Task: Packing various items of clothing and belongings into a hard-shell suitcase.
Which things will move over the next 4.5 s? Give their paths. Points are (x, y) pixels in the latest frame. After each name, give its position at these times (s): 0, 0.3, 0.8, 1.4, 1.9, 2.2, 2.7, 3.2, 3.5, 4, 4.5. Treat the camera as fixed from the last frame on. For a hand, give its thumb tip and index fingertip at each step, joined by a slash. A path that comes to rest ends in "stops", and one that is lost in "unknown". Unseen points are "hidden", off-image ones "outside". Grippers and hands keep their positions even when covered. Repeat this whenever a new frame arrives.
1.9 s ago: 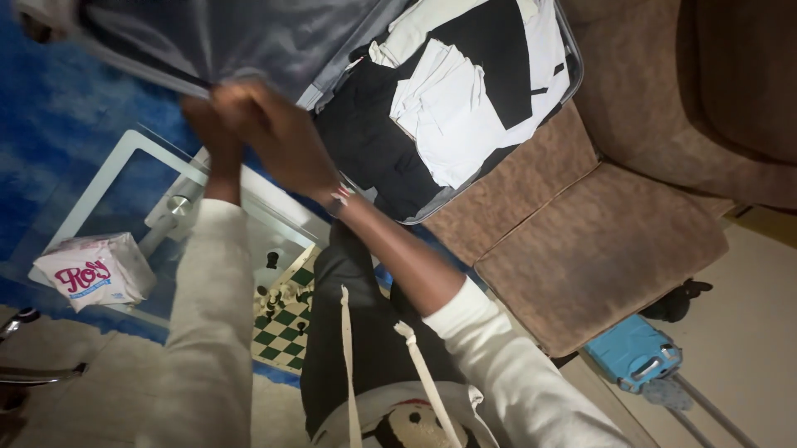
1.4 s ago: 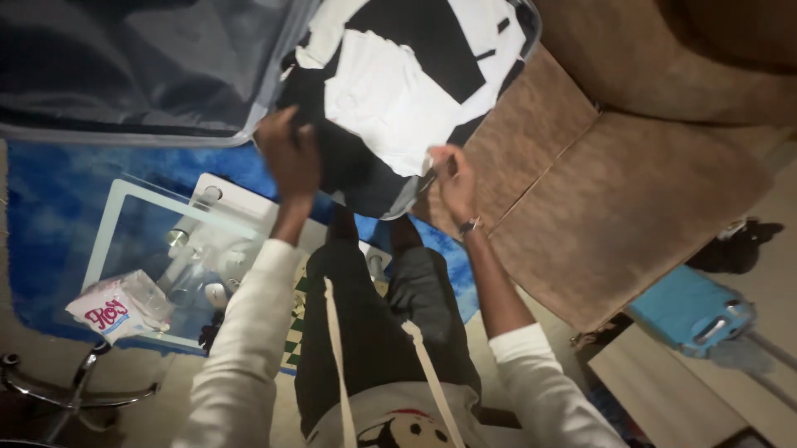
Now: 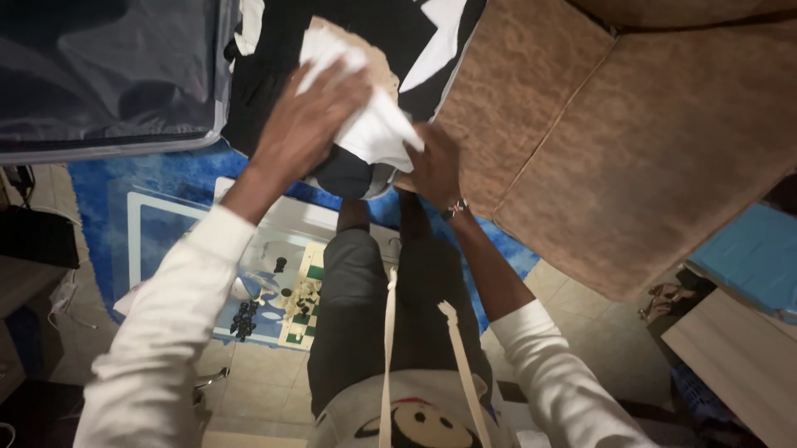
small folded white garment: (364, 106) (358, 109) (440, 149) (516, 148) (542, 65) (531, 56) (497, 37) stops
beige strappy top: (367, 52) (367, 52) (367, 52) (367, 52) (367, 52) (367, 52) (323, 88) (298, 102) (271, 121) (342, 128) (449, 186)
left hand: (320, 108)/(361, 72) (371, 137)/(403, 112) (420, 160)/(430, 149) (521, 150)/(515, 134) (535, 78)/(523, 36) (505, 80)/(505, 59) (301, 99)/(258, 71) (289, 123)/(284, 108) (266, 112)/(263, 103) (334, 124)/(333, 103) (434, 184)/(436, 170)
right hand: (408, 145)/(406, 136) (412, 152)/(407, 136) (536, 95)/(468, 105) (539, 161)/(525, 148) (581, 87)/(596, 77) (519, 91)/(538, 73) (348, 86)/(357, 52) (310, 122)/(319, 106) (300, 131)/(284, 119) (355, 152)/(354, 120) (462, 191)/(468, 170)

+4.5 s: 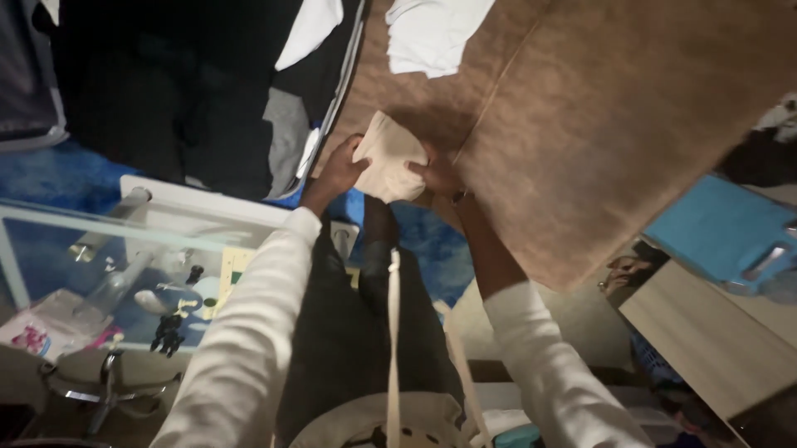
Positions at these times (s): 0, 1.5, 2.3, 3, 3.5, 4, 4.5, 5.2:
beige strappy top: (390, 158) (406, 119) stops
black strappy top: (199, 56) (113, 46) (179, 85) (194, 86) (286, 106) (397, 169) (429, 156) (391, 101)
right hand: (405, 163)/(411, 137) (162, 95)/(121, 80) (223, 129)/(220, 125) (258, 134)/(228, 116) (300, 167)/(304, 143) (465, 209)/(448, 186) (482, 155)/(488, 125) (437, 81)/(446, 57)

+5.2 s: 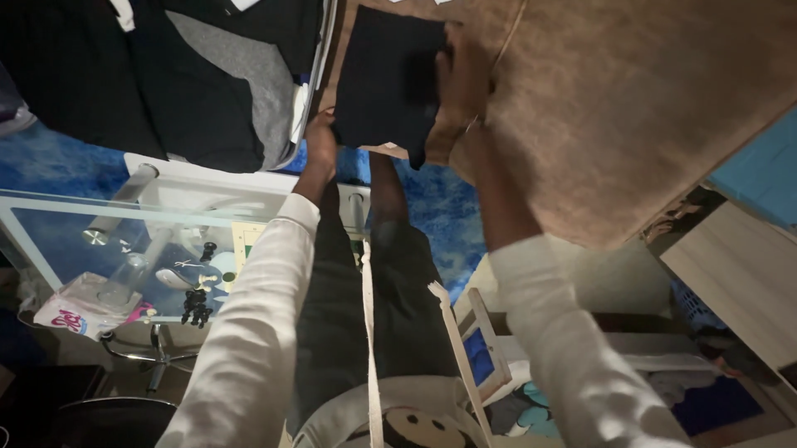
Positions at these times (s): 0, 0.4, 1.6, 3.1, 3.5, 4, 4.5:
beige strappy top: (386, 151) (361, 119) (373, 146) (426, 140) (496, 102) (714, 71) (767, 50)
black strappy top: (390, 81) (405, 69) (392, 75) stops
left hand: (334, 115)/(341, 108) (369, 116)/(363, 98) (368, 154)/(366, 119) (417, 127)/(431, 119) (459, 86)/(473, 71) (623, 76)/(646, 28) (677, 70)/outside
right hand: (434, 62)/(443, 33) (383, 136)/(391, 95) (429, 130)/(397, 130) (446, 157)/(444, 111) (515, 122)/(509, 100) (715, 91)/(754, 38) (778, 60)/outside

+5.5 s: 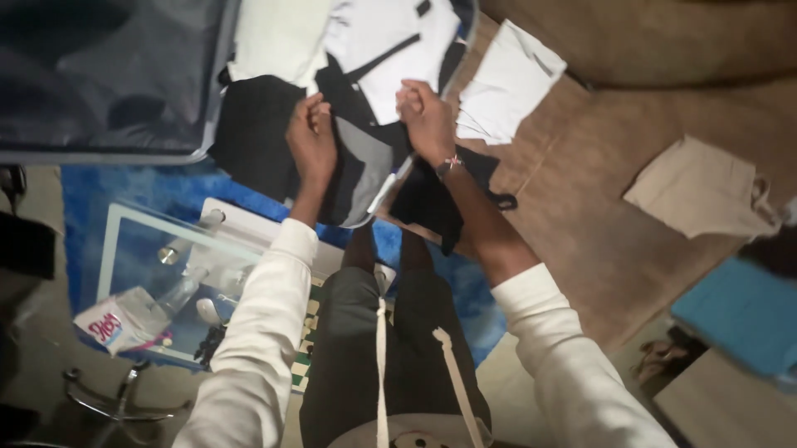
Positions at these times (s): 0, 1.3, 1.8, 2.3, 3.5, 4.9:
folded cream garment: (280, 35) (280, 35) (280, 35) (265, 36) (470, 152) (541, 105)
left hand: (329, 109)/(325, 99) (299, 23)/(310, 35) outside outside (456, 139)/(446, 110) (540, 143)/(528, 145)
right hand: (405, 103)/(408, 84) (429, 51)/(424, 62) (397, 33)/(406, 4) (290, 73)/(304, 44) (493, 174)/(484, 152) (557, 106)/(570, 79)

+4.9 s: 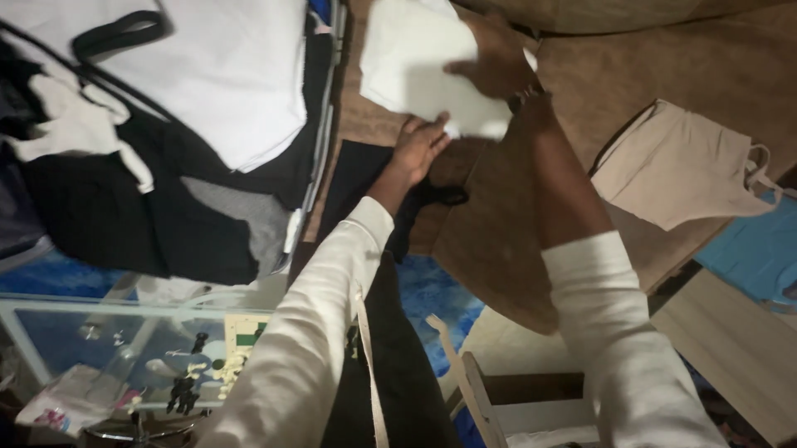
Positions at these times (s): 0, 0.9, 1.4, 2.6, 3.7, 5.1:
folded cream garment: (430, 68) (416, 43) (387, 40) stops
white top with black loop strap: (212, 68) (212, 68) (212, 68) (175, 49) (152, 36) (208, 189)
left hand: (445, 118)/(436, 119) (392, 87)/(394, 36) (198, 131)/(194, 111) outside (33, 36)/(5, 31) (131, 203)/(159, 167)
right hand: (447, 70)/(454, 24) (402, 74)/(424, 31) (320, 91)/(338, 57) (144, 60)/(161, 41) (106, 4)/outside (275, 272)/(263, 245)

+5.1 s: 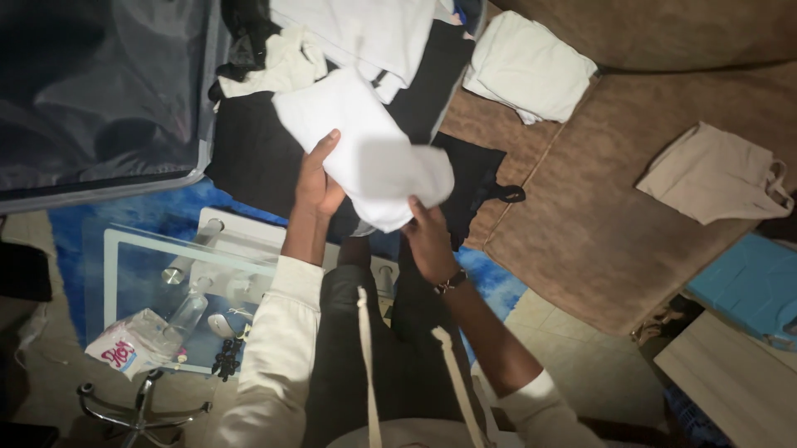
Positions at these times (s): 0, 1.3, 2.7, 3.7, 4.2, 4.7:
white top with black loop strap: (364, 147) (530, 65) stops
white top with black trim: (361, 31) (361, 31) (357, 23) (331, 64) (334, 151) (341, 148)
left hand: (335, 135)/(345, 119) (514, 101)/(490, 88) outside (293, 98)/(297, 79) (277, 202)/(294, 192) (338, 185)/(323, 156)
right hand: (398, 221)/(397, 196) (596, 105)/(633, 107) (412, 26)/(406, 36) (383, 76)/(386, 34) (384, 207)/(371, 205) (391, 204)/(378, 197)

